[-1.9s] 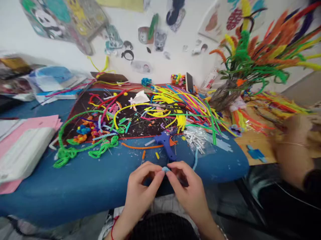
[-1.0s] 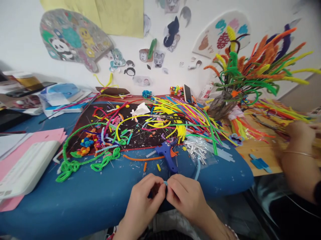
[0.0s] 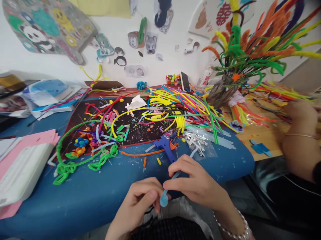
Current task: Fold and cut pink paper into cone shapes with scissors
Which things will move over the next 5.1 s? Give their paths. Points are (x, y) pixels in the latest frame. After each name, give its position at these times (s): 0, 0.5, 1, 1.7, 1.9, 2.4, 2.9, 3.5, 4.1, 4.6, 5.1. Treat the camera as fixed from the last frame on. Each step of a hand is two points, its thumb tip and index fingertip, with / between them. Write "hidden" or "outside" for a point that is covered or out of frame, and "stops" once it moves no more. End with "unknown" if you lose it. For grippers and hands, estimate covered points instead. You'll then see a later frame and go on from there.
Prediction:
light blue pipe cleaner: (178, 173) (167, 177) (138, 147) (132, 170) (125, 174) (120, 167) (110, 190) (118, 177) (114, 180) (112, 193) (112, 206)
left hand: (158, 190)/(168, 207) (168, 189)/(166, 193) (139, 180)/(143, 185) (147, 190)/(150, 192) (150, 192)/(151, 194) (147, 196)/(151, 193) (151, 195)/(151, 194) (147, 184)/(151, 188) (149, 186)/(151, 185) (153, 195)/(157, 192) (156, 220)/(160, 215)
right hand: (175, 178)/(164, 189) (176, 165)/(163, 171) (195, 152)/(195, 138) (179, 190)/(175, 181) (157, 204)/(156, 194) (152, 197)/(149, 196) (154, 195)/(153, 196) (156, 183)/(154, 192) (157, 186)/(152, 191) (157, 193)/(156, 195) (156, 222)/(170, 199)

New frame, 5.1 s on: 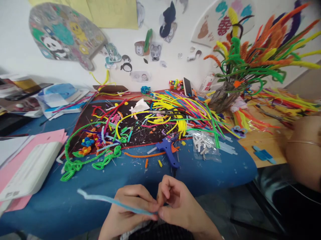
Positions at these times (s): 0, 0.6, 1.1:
light blue pipe cleaner: (115, 202) (117, 202) (108, 201)
left hand: (156, 219)/(160, 213) (152, 226)/(159, 222) (147, 210)/(148, 204)
right hand: (156, 219)/(170, 199) (160, 226)/(170, 203) (172, 164)/(172, 158)

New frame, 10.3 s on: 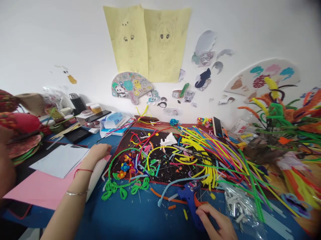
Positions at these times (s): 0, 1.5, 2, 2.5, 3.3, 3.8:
pink paper sheet: (55, 185) hidden (144, 148) (160, 159) (166, 163) (171, 172)

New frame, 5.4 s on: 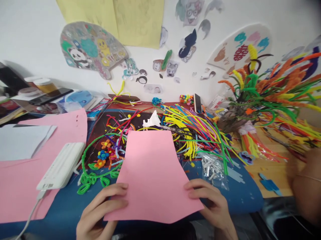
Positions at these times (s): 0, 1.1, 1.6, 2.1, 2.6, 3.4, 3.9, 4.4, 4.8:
pink paper sheet: (152, 177) hidden (185, 171) (178, 176) (161, 160) (164, 120) (169, 137) (167, 131) (168, 133)
right hand: (195, 202)/(189, 198) (186, 188)/(181, 181) (223, 173)/(248, 163) (224, 174)/(215, 168) (197, 140)/(201, 134) (184, 119)/(181, 121) (185, 131)/(191, 136) (179, 125)/(183, 127) (178, 119)/(180, 122)

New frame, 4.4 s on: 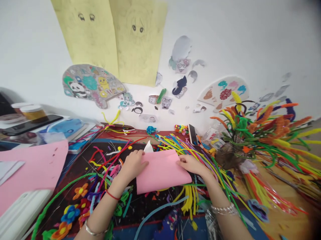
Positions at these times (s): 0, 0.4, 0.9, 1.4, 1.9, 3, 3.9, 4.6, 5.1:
pink paper sheet: (161, 171) (163, 174) (160, 168) (163, 173) (184, 145) (190, 169) (183, 169) (182, 152) (176, 166)
left hand: (145, 162)/(144, 155) (155, 165)/(148, 169) (150, 155)/(144, 160) (149, 153)/(147, 148) (153, 155)/(162, 148) (175, 183)/(175, 171) (191, 204)/(180, 185) (158, 169)/(164, 171) (157, 182)/(160, 182)
right hand: (175, 162)/(180, 165) (174, 155)/(176, 158) (175, 151)/(175, 151) (191, 157)/(190, 157) (201, 154)/(204, 136) (197, 179)/(208, 179) (189, 169)/(180, 158) (196, 159)/(191, 145) (181, 161)/(175, 153)

